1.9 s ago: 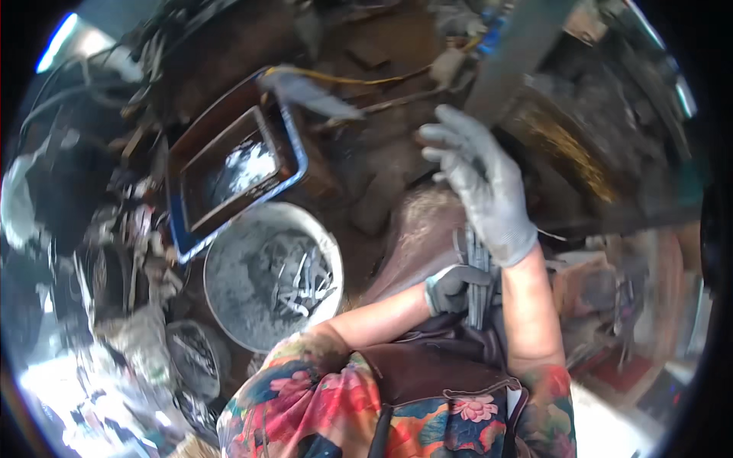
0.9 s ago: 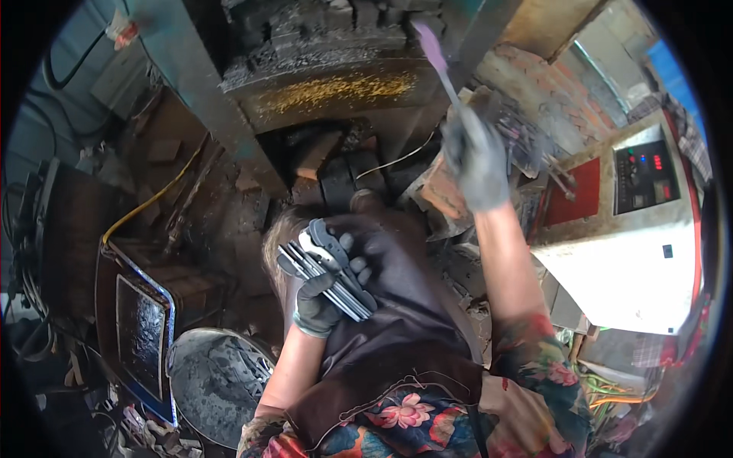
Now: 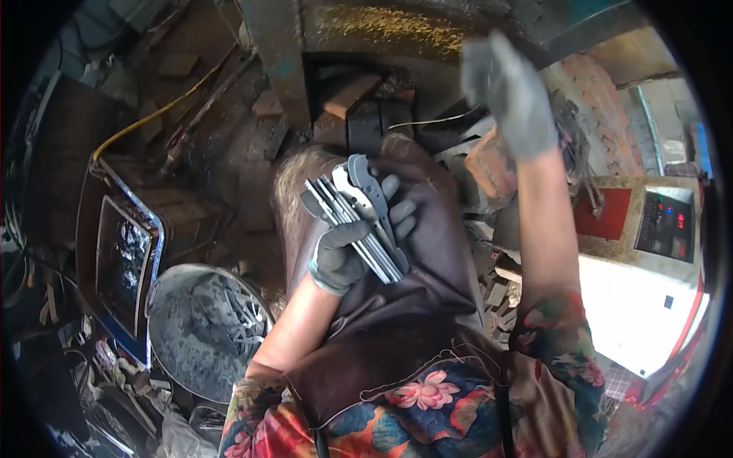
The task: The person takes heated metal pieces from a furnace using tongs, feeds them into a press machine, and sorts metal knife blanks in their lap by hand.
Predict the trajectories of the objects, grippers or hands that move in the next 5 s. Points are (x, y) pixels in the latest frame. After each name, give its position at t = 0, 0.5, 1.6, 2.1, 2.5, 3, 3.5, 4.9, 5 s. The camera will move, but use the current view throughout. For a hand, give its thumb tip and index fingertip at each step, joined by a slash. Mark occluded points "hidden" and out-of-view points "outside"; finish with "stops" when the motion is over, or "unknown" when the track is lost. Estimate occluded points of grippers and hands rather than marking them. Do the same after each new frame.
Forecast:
steel blank 2: hidden hidden hidden outside (51, 237) hidden hidden hidden hidden
steel blank 3: (558, 147) (558, 147) (558, 147) (558, 150) (558, 152) (558, 154) (532, 39) hidden hidden
steel blank 4: (370, 191) (397, 202) (572, 166) (580, 168) (587, 170) (597, 172) stops
steel blank 5: hidden hidden hidden hidden hidden (400, 199) (383, 194) (409, 186) (460, 178)
left hand: (366, 228)/(380, 177) (367, 232)/(378, 199) (361, 231)/(369, 178) (375, 229)/(381, 174) (388, 223)/(399, 203) (370, 231)/(377, 180) (368, 235)/(374, 182) (369, 225)/(386, 188) (363, 239)/(369, 182)
right hand: (497, 35)/(469, 55) (395, 224)/(399, 220) (550, 178)/(537, 179) outside (228, 142)/(224, 106) (555, 167)/(538, 158) (552, 99)/(525, 94) (416, 209)/(408, 212) (461, 199)/(448, 206)

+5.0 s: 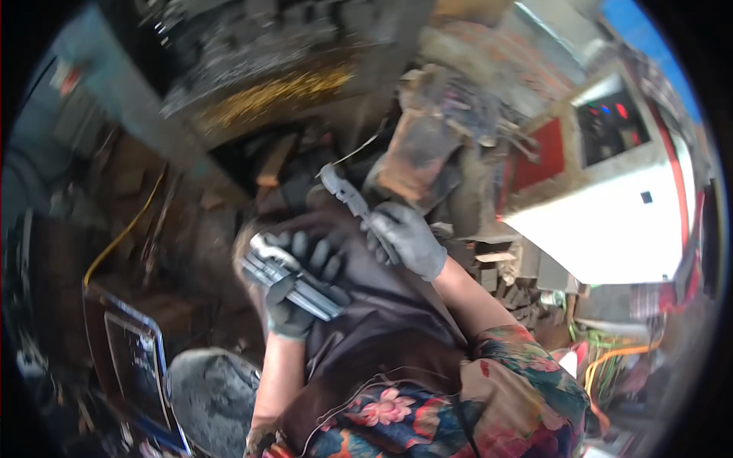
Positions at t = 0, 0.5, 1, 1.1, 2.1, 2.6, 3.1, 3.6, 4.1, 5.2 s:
steel blank 4: (485, 126) (485, 126) (485, 126) (485, 126) (485, 126) (467, 118) (244, 40) hidden hidden hidden
steel blank 5: (352, 202) (464, 140) (481, 127) stops
right hand: (375, 216)/(369, 227) (467, 162)/(458, 164) (442, 116)/(429, 128) (409, 78)/(392, 96) (463, 138)/(445, 140) (452, 133)/(432, 137) (350, 65)/(338, 94) (293, 2)/(295, 14) (339, 205)/(346, 228) (447, 157)/(437, 158)

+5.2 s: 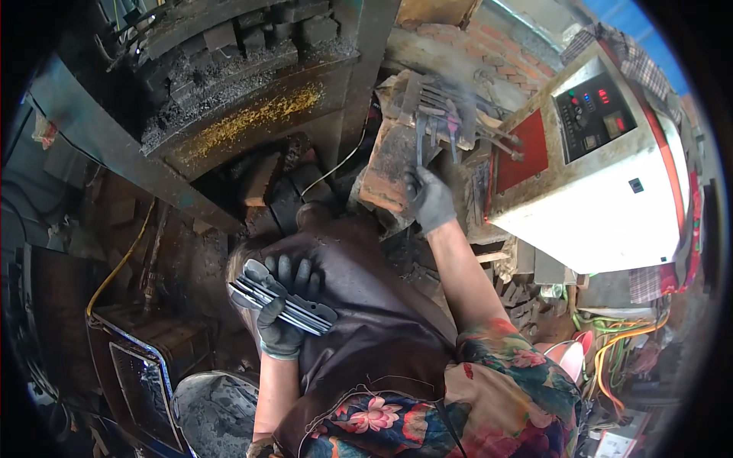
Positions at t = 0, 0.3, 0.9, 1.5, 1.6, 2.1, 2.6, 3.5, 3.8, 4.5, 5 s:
bunch of steel blanks: (279, 299) (276, 301) (290, 287) (282, 299) (282, 302) (276, 300) (272, 303) (280, 302) (286, 297) (277, 297) (274, 299)
steel blank 5: (454, 135) (454, 135) (456, 134) (458, 134) (452, 136) (248, 54) hidden hidden hidden (229, 45) (67, 358)
steel blank 6: (420, 140) (428, 126) (428, 126) (428, 126) (428, 126) (428, 126) (428, 126) (428, 126) (428, 126) hidden hidden
steel blank 7: hidden hidden hidden hidden hidden hidden hidden (395, 178) (454, 150) hidden hidden
left hand: (284, 305)/(274, 260) (280, 305)/(269, 261) (300, 288)/(295, 248) (286, 302)/(277, 259) (282, 306)/(275, 263) (287, 302)/(282, 262) (282, 308)/(278, 265) (285, 305)/(276, 263) (291, 301)/(279, 260) (289, 301)/(281, 261) (281, 301)/(280, 267)
right hand: (420, 167)/(411, 168) (399, 132)/(386, 140) (164, 225)/(169, 221) (460, 151)/(444, 158) (463, 159)/(446, 162) (266, 48)/(257, 78) (231, 38)/(218, 61) (424, 209)/(416, 211) (458, 176)/(450, 178) (242, 41)/(237, 72) (179, 241)/(160, 185)

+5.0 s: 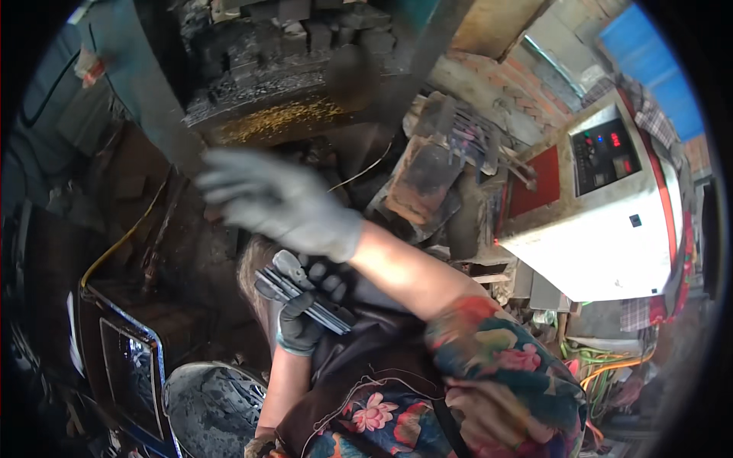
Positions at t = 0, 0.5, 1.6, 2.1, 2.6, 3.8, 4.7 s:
bunch of steel blanks: (300, 293) (309, 295) (303, 294) (303, 293) (336, 291) (318, 294) (318, 294)
steel blank 6: hidden (466, 148) hidden hidden hidden hidden (291, 58)
left hand: (309, 296)/(309, 262) (317, 298)/(309, 259) (319, 300)/(315, 257) (317, 292)/(313, 249) (360, 300)/(350, 275) (328, 291)/(326, 275) (332, 295)/(327, 276)
right hand: (233, 217)/(218, 154) (463, 163)/(449, 167) (315, 30)/(305, 44) (344, 271)/(355, 281) (319, 285)/(322, 250) (458, 189)/(447, 189) (301, 97)/(291, 120)

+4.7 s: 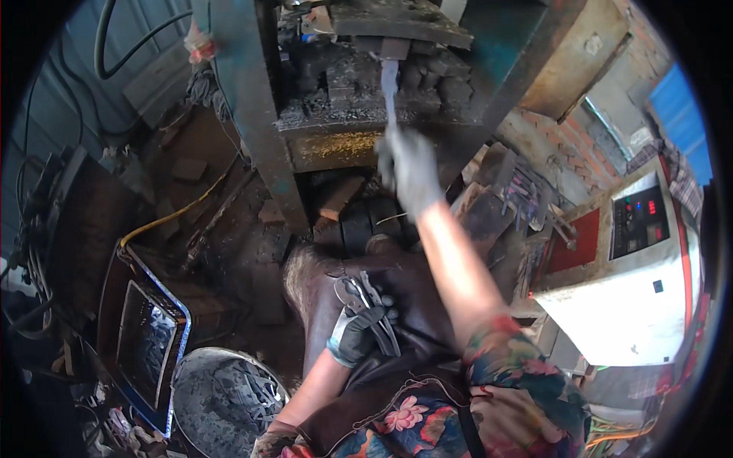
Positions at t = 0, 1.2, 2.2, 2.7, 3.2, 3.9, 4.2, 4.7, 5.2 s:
steel blank 7: hidden (404, 88) hidden hidden hidden hidden (396, 64) (110, 322) hidden
steel blank 9: hidden hidden (372, 294) (382, 291) (500, 251) (539, 210) stops
left hand: (379, 311)/(378, 294) (382, 313)/(379, 293) (384, 309)/(382, 288) (382, 309)/(385, 297) (381, 314)/(375, 294) (379, 314)/(373, 293) (385, 312)/(382, 295) (392, 308)/(399, 296) (383, 313)/(379, 295)
right hand: (391, 129)/(380, 148) (423, 110)/(412, 132) (420, 93)/(409, 116) (406, 313)/(407, 314) (483, 273)/(471, 272) (478, 190)/(461, 197) (396, 74)/(379, 96) (408, 195)/(392, 188) (529, 235)/(513, 240)

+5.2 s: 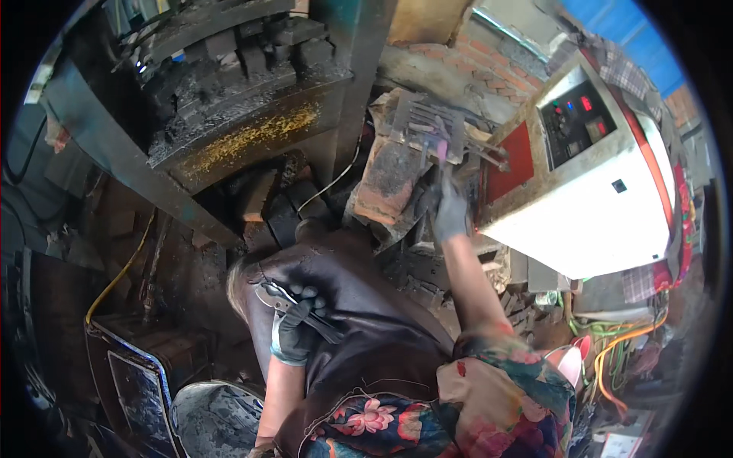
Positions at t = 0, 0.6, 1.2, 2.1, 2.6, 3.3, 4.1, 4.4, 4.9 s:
steel blank 8: (442, 158) (232, 67) hidden hidden hidden (227, 62) hidden hidden hidden
steel blank 9: (437, 145) (437, 145) (437, 145) (437, 145) (437, 145) (433, 144) (429, 144) (366, 131) (210, 81)
steel blank 10: hidden hidden hidden (432, 178) (438, 178) (443, 168) (450, 157) hidden hidden
left hand: (311, 305)/(302, 288) (306, 302)/(303, 279) (306, 300)/(302, 276) (296, 299)/(289, 279) (297, 299)/(290, 280) (302, 296)/(298, 276) stops
right hand: (451, 173)/(436, 183) (264, 63)/(263, 82) (268, 63)/(262, 93) (448, 213)/(436, 203) (441, 205)/(437, 195) (260, 52)/(246, 84) (432, 152)/(417, 158) (392, 159)/(383, 171) (263, 71)/(264, 92)

